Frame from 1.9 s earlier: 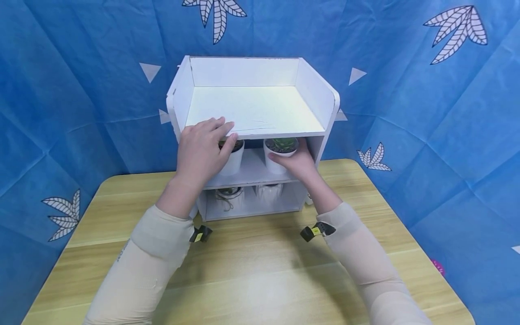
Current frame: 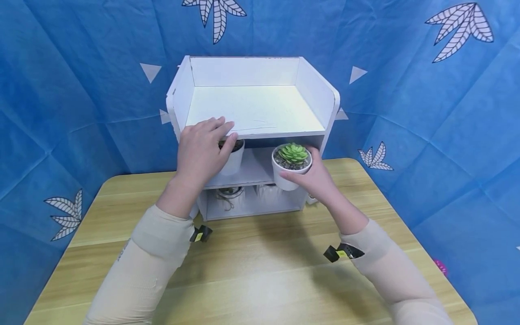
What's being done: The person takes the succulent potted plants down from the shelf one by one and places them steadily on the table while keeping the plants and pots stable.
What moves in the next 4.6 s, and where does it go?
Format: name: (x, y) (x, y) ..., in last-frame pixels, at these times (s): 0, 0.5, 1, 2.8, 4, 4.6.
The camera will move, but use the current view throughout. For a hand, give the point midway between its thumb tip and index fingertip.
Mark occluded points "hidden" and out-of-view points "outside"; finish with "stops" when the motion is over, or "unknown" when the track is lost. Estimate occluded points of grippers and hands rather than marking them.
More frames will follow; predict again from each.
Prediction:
white pot with bright green succulent: (290, 164) (302, 170) (312, 172) (346, 165) (344, 173) (342, 175)
right hand: (290, 158) (301, 164) (312, 165) (347, 159) (344, 169) (342, 172)

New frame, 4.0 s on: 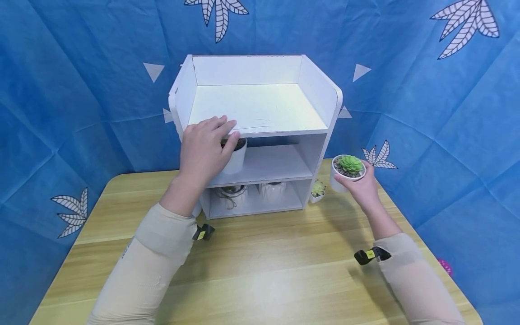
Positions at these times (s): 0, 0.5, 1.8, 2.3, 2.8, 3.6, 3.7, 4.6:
white pot with bright green succulent: (347, 172) (345, 174) (342, 183) (340, 184) stops
right hand: (347, 168) (346, 170) (342, 179) (340, 181) (340, 182) (340, 184) (340, 184) (343, 187)

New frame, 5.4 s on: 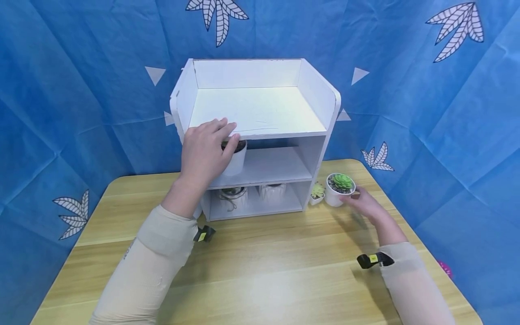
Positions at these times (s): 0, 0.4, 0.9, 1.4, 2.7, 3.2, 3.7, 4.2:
right hand: (344, 192) (349, 190) (348, 187) (343, 184) (325, 170) (317, 162) (308, 153) (301, 139)

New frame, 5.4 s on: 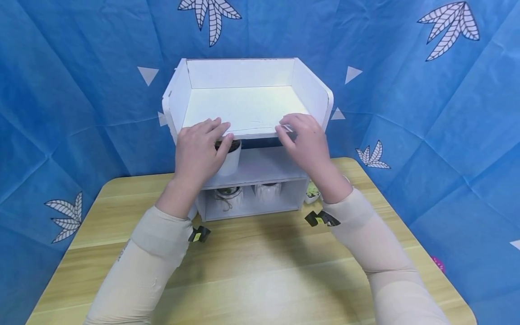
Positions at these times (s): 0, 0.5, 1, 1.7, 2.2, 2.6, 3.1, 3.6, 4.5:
left hand: (227, 129) (227, 129) (227, 128) (227, 129) (227, 128) (226, 129) (225, 129) (223, 134) (221, 144)

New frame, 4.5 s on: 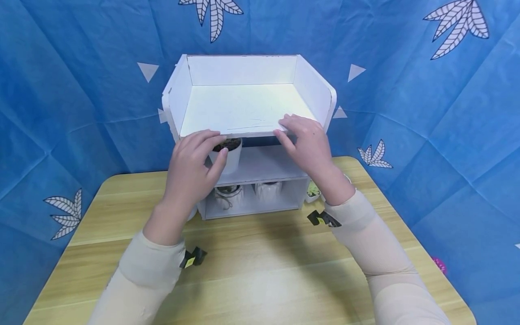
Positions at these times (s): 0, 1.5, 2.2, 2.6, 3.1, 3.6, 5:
white pot with pale yellow-green succulent: (227, 155) (227, 155) (227, 155) (227, 155) (224, 153) (225, 154) (215, 135)
left hand: (223, 144) (222, 159) (218, 155) (215, 150) (215, 145) (216, 143) (214, 129)

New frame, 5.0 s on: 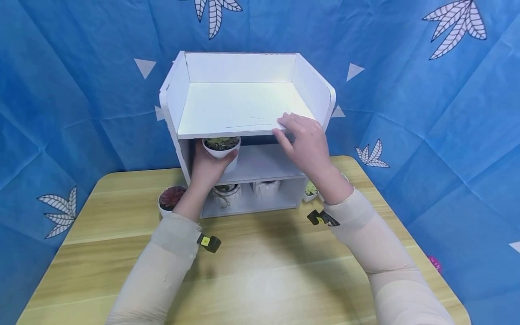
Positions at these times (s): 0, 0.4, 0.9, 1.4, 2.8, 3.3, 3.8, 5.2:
white pot with pale yellow-green succulent: (222, 152) (221, 154) (220, 156) (220, 159) (214, 172) (207, 177) (194, 179) (137, 182)
left hand: (215, 141) (215, 144) (214, 147) (214, 151) (209, 166) (202, 170) (190, 173) (127, 177)

